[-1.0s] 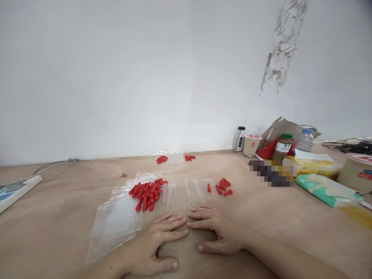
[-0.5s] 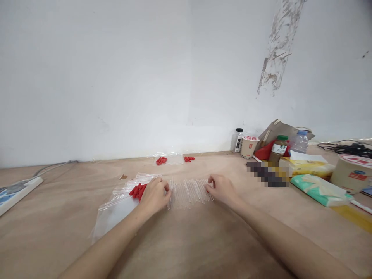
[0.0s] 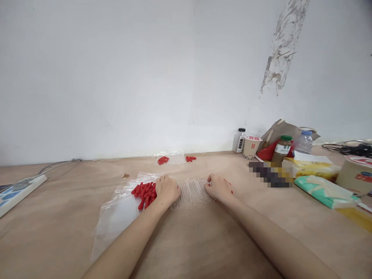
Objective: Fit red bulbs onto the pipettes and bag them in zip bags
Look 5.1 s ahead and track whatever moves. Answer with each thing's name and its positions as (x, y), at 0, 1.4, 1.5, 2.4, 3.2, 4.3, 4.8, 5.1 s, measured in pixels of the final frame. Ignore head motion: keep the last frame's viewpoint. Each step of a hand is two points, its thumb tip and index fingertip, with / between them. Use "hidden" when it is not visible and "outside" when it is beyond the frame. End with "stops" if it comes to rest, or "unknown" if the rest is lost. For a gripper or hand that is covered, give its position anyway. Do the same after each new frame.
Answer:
red rubber bulb: hidden (192, 198) (192, 199) (192, 204) (193, 210) (191, 211) (190, 207) (196, 202)
clear glass pipette: hidden (180, 204) (179, 206) (180, 206) (180, 212) (179, 213) (177, 207) (181, 204)
left hand: (176, 185)/(172, 186) (178, 208)/(183, 203) (178, 209)/(182, 206) (175, 208)/(180, 206) (174, 216)/(182, 210) (176, 216)/(182, 212) (177, 209)/(182, 206) (172, 207)/(174, 207)
right hand: (209, 184)/(209, 182) (187, 201)/(191, 199) (188, 201)/(189, 200) (191, 208)/(186, 207) (189, 215)/(187, 215) (188, 216)/(187, 216) (187, 210)/(184, 210) (192, 204)/(191, 206)

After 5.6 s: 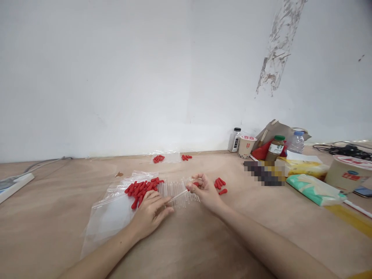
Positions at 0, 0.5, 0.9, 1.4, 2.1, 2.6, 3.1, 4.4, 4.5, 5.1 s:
red rubber bulb: (196, 184) (200, 181) (203, 178) stops
clear glass pipette: (179, 195) (209, 184) (210, 190) stops
red rubber bulb: (214, 189) (214, 189) (214, 189) (214, 189) (215, 185) (211, 182) (188, 205) (189, 215) (189, 215) (194, 210)
clear glass pipette: hidden hidden hidden hidden (171, 193) (172, 218) (171, 208) (176, 217) (176, 217) (178, 212)
left hand: (171, 208)/(174, 199) (164, 207)/(165, 199) (164, 201)/(160, 198) (165, 202)/(160, 204) (158, 197)/(156, 202) (168, 224)/(170, 212) (170, 208)/(169, 212) (174, 219)/(177, 223) (175, 218)/(178, 223) (170, 213)/(173, 214)
right hand: (190, 182)/(191, 179) (198, 171)/(202, 173) (207, 174)/(211, 176) (216, 186)/(219, 187) (213, 190)/(217, 187) (212, 186)/(211, 186) (188, 210)/(184, 206) (186, 220)/(184, 219) (186, 220)/(183, 219) (190, 213)/(189, 212)

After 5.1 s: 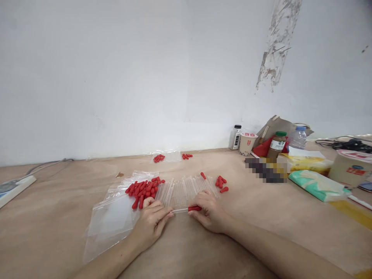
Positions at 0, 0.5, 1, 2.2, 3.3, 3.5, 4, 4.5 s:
red rubber bulb: (195, 208) (193, 204) (205, 164) (199, 178) stops
clear glass pipette: (179, 211) (179, 210) hidden (205, 190) stops
red rubber bulb: hidden hidden hidden (220, 180) (192, 210) (191, 212) (191, 214) (192, 218)
clear glass pipette: hidden hidden hidden hidden (175, 213) (177, 214) (179, 215) (179, 220)
left hand: (171, 212)/(174, 213) (174, 215)/(176, 218) (168, 209)/(165, 203) (168, 188)/(165, 193) (174, 213)/(172, 216) (173, 214)/(172, 219) (173, 218)/(176, 223) (174, 222)/(175, 230)
right hand: (191, 212)/(190, 211) (189, 210)/(188, 208) (202, 164)/(200, 162) (215, 179)/(220, 183) (193, 214)/(186, 211) (191, 217)/(185, 214) (190, 218)/(185, 217) (191, 221)/(186, 222)

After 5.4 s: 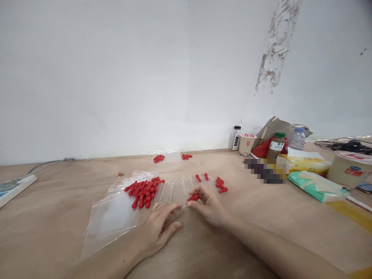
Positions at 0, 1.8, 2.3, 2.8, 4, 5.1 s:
red rubber bulb: (194, 198) (203, 175) stops
clear glass pipette: (180, 209) (209, 188) stops
red rubber bulb: hidden (220, 184) (196, 195) (189, 210) (190, 218) (204, 168)
clear glass pipette: hidden hidden (165, 205) (174, 212) (176, 219) (198, 188)
left hand: (176, 222)/(181, 207) (171, 190)/(169, 197) (157, 211)/(162, 208) (165, 214)/(173, 211) (169, 220)/(180, 216) (165, 212)/(169, 200)
right hand: (188, 203)/(190, 196) (216, 179)/(225, 183) (196, 195)/(194, 193) (188, 216)/(183, 214) (187, 222)/(185, 222) (201, 167)/(201, 167)

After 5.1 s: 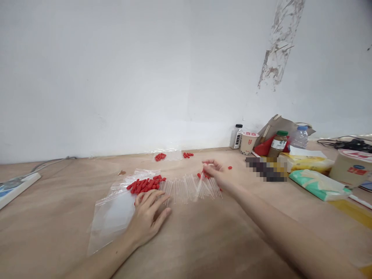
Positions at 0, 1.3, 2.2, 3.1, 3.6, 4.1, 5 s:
red rubber bulb: (206, 167) (202, 175) stops
clear glass pipette: (199, 186) (208, 187) stops
red rubber bulb: (230, 167) (230, 171) (202, 189) (193, 207) (193, 210) (193, 216) (196, 202)
clear glass pipette: hidden hidden (178, 209) (179, 209) (181, 211) (182, 216) (182, 206)
left hand: (167, 209)/(170, 198) (172, 193)/(169, 194) (168, 207)/(165, 209) (174, 208)/(173, 212) (177, 213)/(175, 218) (177, 215)/(173, 225) (176, 211)/(177, 212)
right hand: (203, 165)/(202, 165) (232, 171)/(228, 171) (203, 191)/(198, 187) (192, 211)/(190, 211) (192, 213)/(187, 214) (189, 220)/(190, 221) (191, 207)/(189, 204)

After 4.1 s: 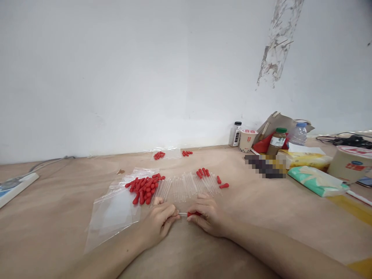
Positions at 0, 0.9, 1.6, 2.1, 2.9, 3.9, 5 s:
red rubber bulb: (192, 214) (195, 200) (207, 162) (201, 169) stops
clear glass pipette: (181, 214) (181, 204) (213, 178) hidden hidden hidden hidden
red rubber bulb: (219, 180) (219, 180) (219, 180) (219, 180) (219, 181) (192, 200) (191, 207)
left hand: (176, 213)/(173, 223) (175, 209)/(176, 210) (163, 202)/(163, 195) (169, 198)/(167, 195) (169, 191)/(166, 192) (177, 212)/(175, 213) (178, 210)/(174, 218)
right hand: (188, 218)/(189, 219) (190, 205)/(188, 201) (207, 165)/(203, 159) (204, 168)/(207, 166) (217, 177)/(220, 183) (192, 203)/(189, 202) (190, 210)/(190, 211)

